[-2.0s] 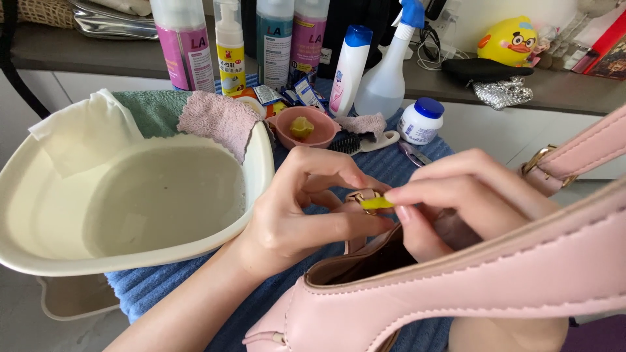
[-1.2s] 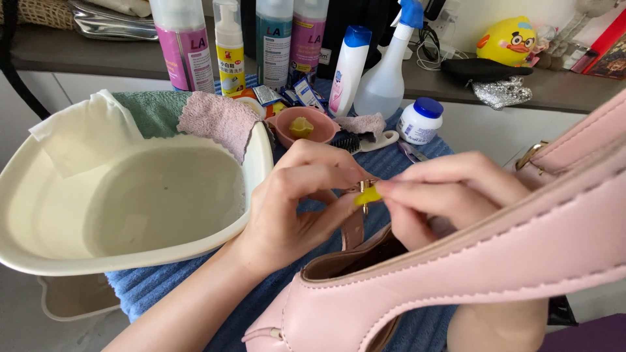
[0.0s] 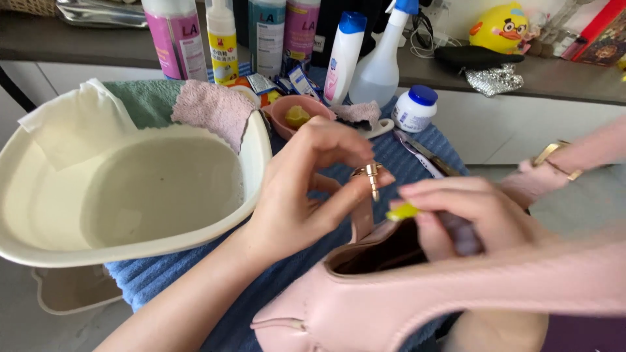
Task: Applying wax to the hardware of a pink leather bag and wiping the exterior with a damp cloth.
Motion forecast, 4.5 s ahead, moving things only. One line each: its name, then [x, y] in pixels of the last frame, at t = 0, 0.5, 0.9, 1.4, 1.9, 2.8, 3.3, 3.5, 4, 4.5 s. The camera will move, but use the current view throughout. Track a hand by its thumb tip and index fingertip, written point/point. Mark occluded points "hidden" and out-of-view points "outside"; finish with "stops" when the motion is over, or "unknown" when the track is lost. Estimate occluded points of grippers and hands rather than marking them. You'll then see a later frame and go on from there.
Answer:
pink leather shoulder bag: [377, 284] [410, 349] [360, 328] [349, 290] [364, 319] [403, 328] [455, 318] [443, 308] [412, 308] [372, 273]
small yellow wax piece: [402, 211] [508, 298] [510, 251] [422, 338] [404, 296] outside outside outside [450, 331] [487, 280]
left hand: [374, 183]/[358, 145] [420, 270]/[419, 268] [354, 236]/[347, 239] [325, 233]/[332, 204] unknown
right hand: [412, 211]/[419, 199] [521, 296]/[531, 280] [521, 253]/[527, 239] [445, 339]/[452, 316] [411, 297]/[418, 285] outside outside outside [462, 328]/[467, 303] [502, 276]/[523, 260]

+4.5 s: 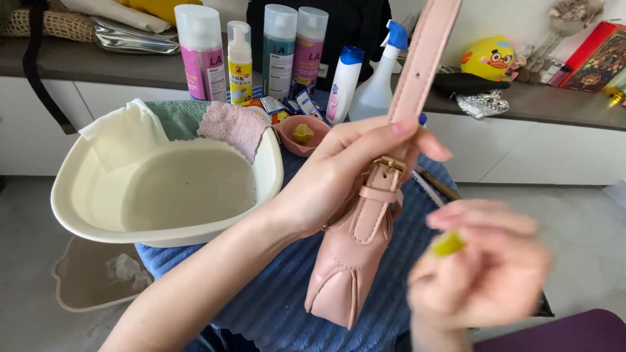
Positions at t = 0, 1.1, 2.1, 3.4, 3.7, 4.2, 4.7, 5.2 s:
pink leather shoulder bag: [357, 235] [347, 231] [363, 218] [367, 220] [365, 222] [363, 222] [364, 225] [363, 219]
small yellow wax piece: [448, 244] [418, 190] [420, 227] [439, 231] [440, 221] [427, 208] [435, 211] [439, 202]
left hand: [400, 122]/[438, 158] [371, 164]/[379, 145] [408, 236]/[433, 159] [412, 234]/[431, 154] [414, 235]/[430, 153] [414, 237]/[431, 152] [417, 237]/[425, 160] [397, 219]/[416, 156]
right hand: [458, 240]/[474, 229] [429, 195]/[457, 180] [439, 237]/[448, 237] [454, 238]/[461, 243] [453, 225]/[462, 233] [448, 221]/[455, 220] [449, 228]/[460, 215] [457, 207]/[472, 198]

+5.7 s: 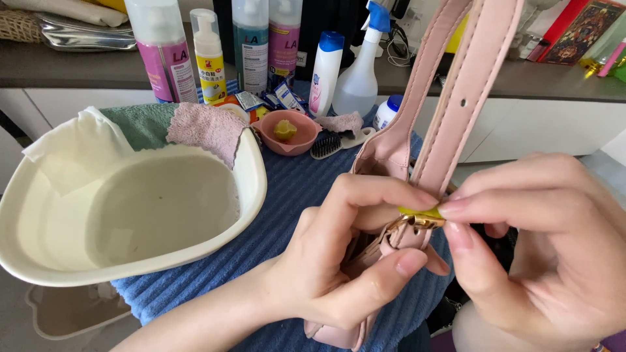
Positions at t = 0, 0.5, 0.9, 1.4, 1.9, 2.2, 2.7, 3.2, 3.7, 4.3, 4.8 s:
pink leather shoulder bag: [370, 249] [371, 249] [371, 250] [371, 230] [370, 231] [369, 232] [375, 264] [370, 269] [367, 274] [365, 223] [355, 230]
small yellow wax piece: [421, 212] [443, 219] [432, 216] [451, 225] [452, 238] [451, 241] [432, 241] [435, 239] [433, 243] [502, 272] [477, 294]
left hand: [412, 260]/[411, 196] [419, 262]/[433, 201] [416, 259]/[434, 194] [417, 240]/[420, 217] [412, 234]/[422, 214] [409, 233]/[421, 216] [399, 218]/[413, 208] [399, 220]/[415, 208] [397, 223]/[417, 205] [449, 286]/[471, 231] [445, 289]/[479, 221]
right hand: [450, 227]/[470, 198] [460, 235]/[473, 210] [453, 239]/[459, 210] [441, 245]/[487, 236] [436, 253]/[469, 250] [435, 253]/[462, 251] [420, 255]/[445, 242] [429, 253]/[455, 240] [431, 256]/[452, 243] [525, 286]/[539, 291] [496, 304]/[490, 325]

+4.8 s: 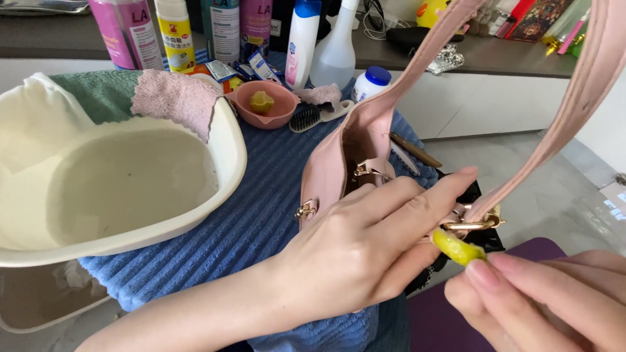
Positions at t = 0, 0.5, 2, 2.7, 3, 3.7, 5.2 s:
pink leather shoulder bag: [342, 191] [349, 193] [349, 174] [346, 182] [346, 183] [346, 187] [359, 213]
small yellow wax piece: [458, 248] [483, 240] [468, 199] [449, 213] [458, 211] [473, 205] [435, 199]
left hand: [432, 241]/[465, 171] [438, 239]/[468, 175] [436, 234]/[409, 173] [420, 236]/[408, 216] [421, 240]/[410, 217] [426, 242]/[417, 224] [408, 223]/[378, 167]
right hand: [475, 257]/[471, 274] [493, 254]/[493, 259] [481, 213]/[512, 201] [471, 216]/[493, 190] [484, 208]/[505, 185] [489, 215]/[506, 181] [458, 204]/[468, 188]

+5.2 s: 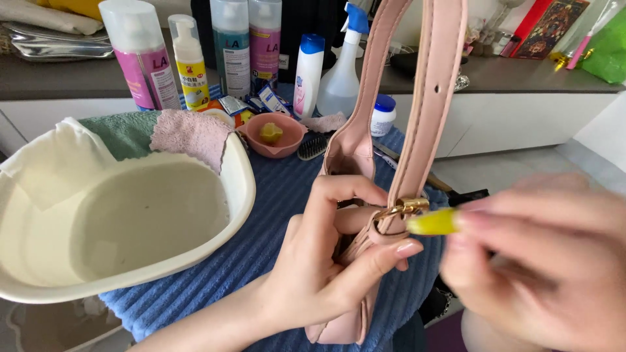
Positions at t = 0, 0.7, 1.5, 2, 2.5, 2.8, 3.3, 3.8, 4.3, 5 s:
pink leather shoulder bag: [357, 240] [362, 245] [342, 248] [331, 253] [345, 262] [353, 266] [360, 266] [354, 255] [347, 242] [353, 234]
small yellow wax piece: [433, 223] [403, 211] [413, 212] [385, 275] [425, 229] [401, 234] [418, 251] [426, 245] [453, 248] [450, 245]
left hand: [404, 249]/[373, 195] [352, 243]/[380, 193] [341, 200]/[357, 192] [290, 155]/[311, 165] [303, 209]/[301, 175] [360, 236]/[319, 158] [337, 289]/[298, 227] [324, 300]/[252, 244] [417, 250]/[390, 175] [417, 270]/[401, 225]
right hand: [456, 228]/[463, 212] [429, 214]/[444, 215] [430, 208]/[453, 211] [398, 266]/[415, 256] [432, 227]/[443, 216] [406, 232]/[420, 224] [426, 252]/[441, 244] [437, 242]/[453, 240] [459, 247]/[477, 241] [457, 251]/[462, 249]

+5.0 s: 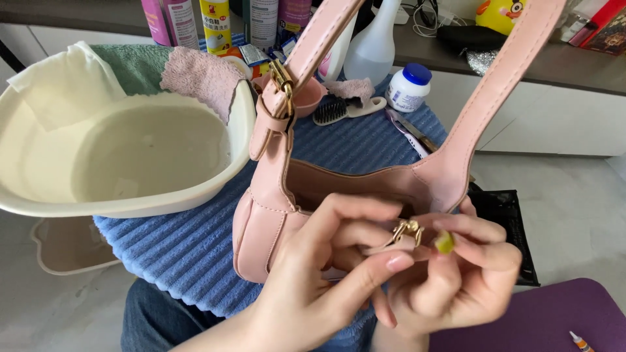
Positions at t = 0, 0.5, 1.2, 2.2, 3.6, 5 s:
pink leather shoulder bag: [337, 210] [340, 219] [325, 218] [326, 219] [325, 219] [329, 225]
small yellow wax piece: [444, 242] [417, 238] [392, 230] [398, 229] [399, 245] [425, 259]
left hand: [396, 261]/[391, 210] [400, 265]/[404, 246] [392, 260]/[391, 237] [396, 264]/[392, 250] [394, 262]/[393, 247] [398, 263]/[398, 252]
right hand: [450, 251]/[456, 250] [427, 237]/[439, 226] [419, 246]/[409, 229] [420, 240]/[415, 228] [410, 281]/[407, 266] [419, 269]/[422, 257]

